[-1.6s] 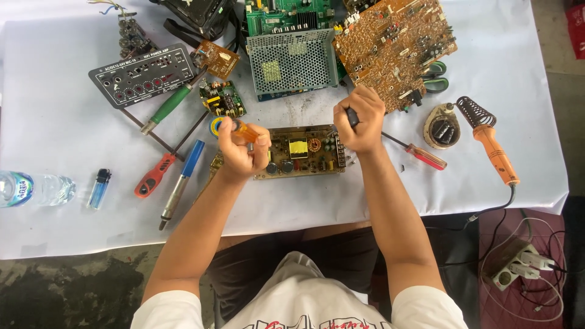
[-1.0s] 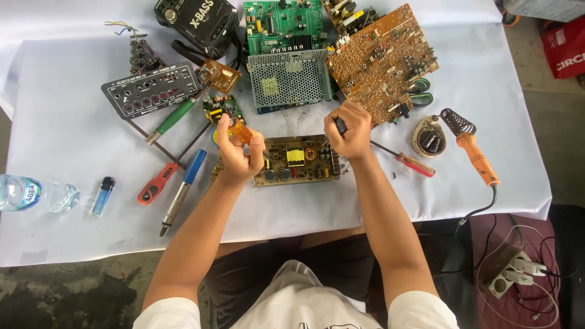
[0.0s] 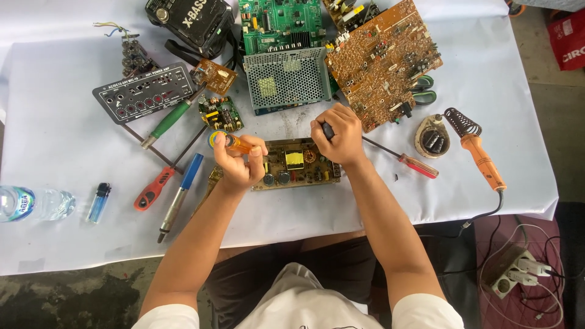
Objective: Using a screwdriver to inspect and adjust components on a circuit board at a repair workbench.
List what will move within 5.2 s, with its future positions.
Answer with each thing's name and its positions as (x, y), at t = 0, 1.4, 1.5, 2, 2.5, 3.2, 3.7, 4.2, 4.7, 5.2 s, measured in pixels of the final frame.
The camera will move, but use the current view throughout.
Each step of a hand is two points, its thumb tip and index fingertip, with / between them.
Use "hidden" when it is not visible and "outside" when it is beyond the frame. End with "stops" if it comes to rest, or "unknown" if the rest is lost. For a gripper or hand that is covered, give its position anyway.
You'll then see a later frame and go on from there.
orange-handled screwdriver: (243, 145) (243, 147) (245, 145) (242, 150) (256, 147) (264, 149) (261, 148) stops
dark-handled screwdriver: (328, 132) (324, 141) (324, 141) (323, 143) (322, 143) (322, 142) (315, 138) (301, 145) (330, 129) (325, 130)
left hand: (254, 150)/(223, 135) (254, 150)/(223, 138) (258, 147)/(227, 135) (265, 150)/(242, 135) (271, 152)/(250, 137) (272, 154)/(261, 142) (272, 152)/(254, 138) stops
right hand: (315, 120)/(320, 132) (310, 133)/(315, 142) (309, 134)/(315, 142) (308, 133)/(314, 143) (307, 134)/(313, 143) (307, 133)/(313, 142) (303, 140)/(289, 128) (292, 153)/(284, 142) (312, 119)/(321, 120) (305, 120)/(317, 124)

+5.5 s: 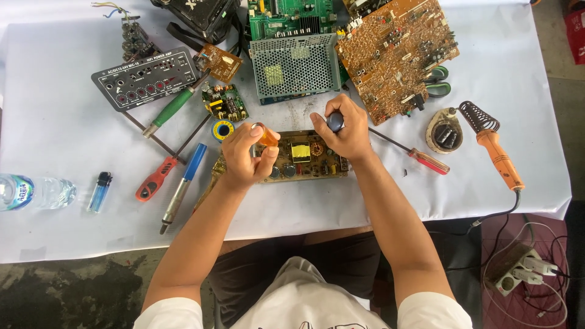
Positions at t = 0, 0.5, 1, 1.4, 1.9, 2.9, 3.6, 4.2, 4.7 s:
orange-handled screwdriver: (268, 138) (267, 140) (266, 145) (270, 142) (267, 143) (247, 136) (243, 218) (265, 231) (277, 225)
dark-handled screwdriver: (335, 122) (332, 122) (332, 124) (331, 123) (334, 124) (340, 125) (336, 133) (325, 136) (324, 136)
left hand: (278, 150)/(267, 130) (279, 146)/(262, 128) (280, 149)/(259, 130) (281, 148)/(261, 129) (282, 150)/(260, 131) (237, 129)/(203, 108) (230, 177)/(236, 157) (268, 203)/(264, 185) (280, 197)/(277, 176)
right hand: (315, 111)/(328, 115) (308, 116)/(315, 115) (312, 120)/(319, 120) (313, 119)/(319, 120) (311, 120)/(324, 122) (323, 113)/(327, 123) (314, 129)/(316, 120) (317, 137)/(313, 130) (317, 140)/(301, 122)

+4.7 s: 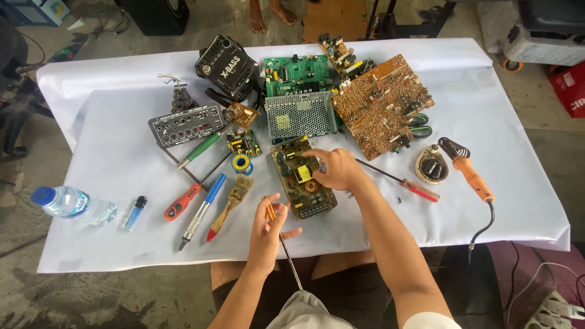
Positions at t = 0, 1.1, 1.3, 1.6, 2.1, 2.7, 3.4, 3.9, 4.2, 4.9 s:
orange-handled screwdriver: (280, 236) (271, 262) (315, 267) (287, 274) (289, 266) (273, 190) (284, 196) (280, 207) (280, 209) (285, 214)
left hand: (282, 208)/(281, 195) (285, 272)/(287, 264) outside/(325, 323) outside (304, 256)/(304, 276) (327, 240)/(319, 191) (308, 211)/(300, 207) (306, 211)/(296, 208) (309, 211)/(298, 206) (303, 208)/(298, 213)
right hand: (317, 171)/(303, 156) (311, 168)/(310, 166) (310, 168)/(308, 166) (310, 169)/(307, 166) (311, 168)/(309, 166) (320, 162)/(314, 165) stops

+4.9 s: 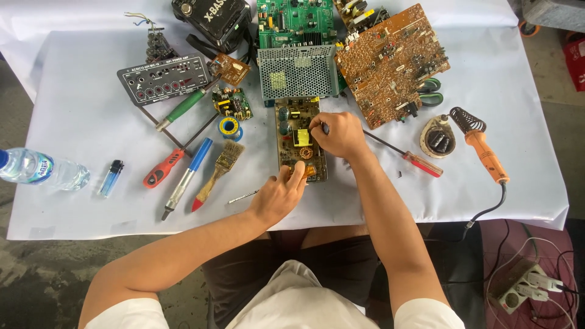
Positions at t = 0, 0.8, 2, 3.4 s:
orange-handled screwdriver: (280, 183) (263, 173) (284, 281) (269, 127)
dark-handled screwdriver: (324, 128) (326, 128) (353, 112) (361, 125)
left hand: (298, 177)/(294, 182) (297, 175)/(290, 163) (304, 311)/(309, 304) (258, 98)/(270, 86)
right hand: (318, 127)/(313, 128) (319, 125)/(314, 126) (344, 117)/(347, 85) (355, 122)/(365, 103)

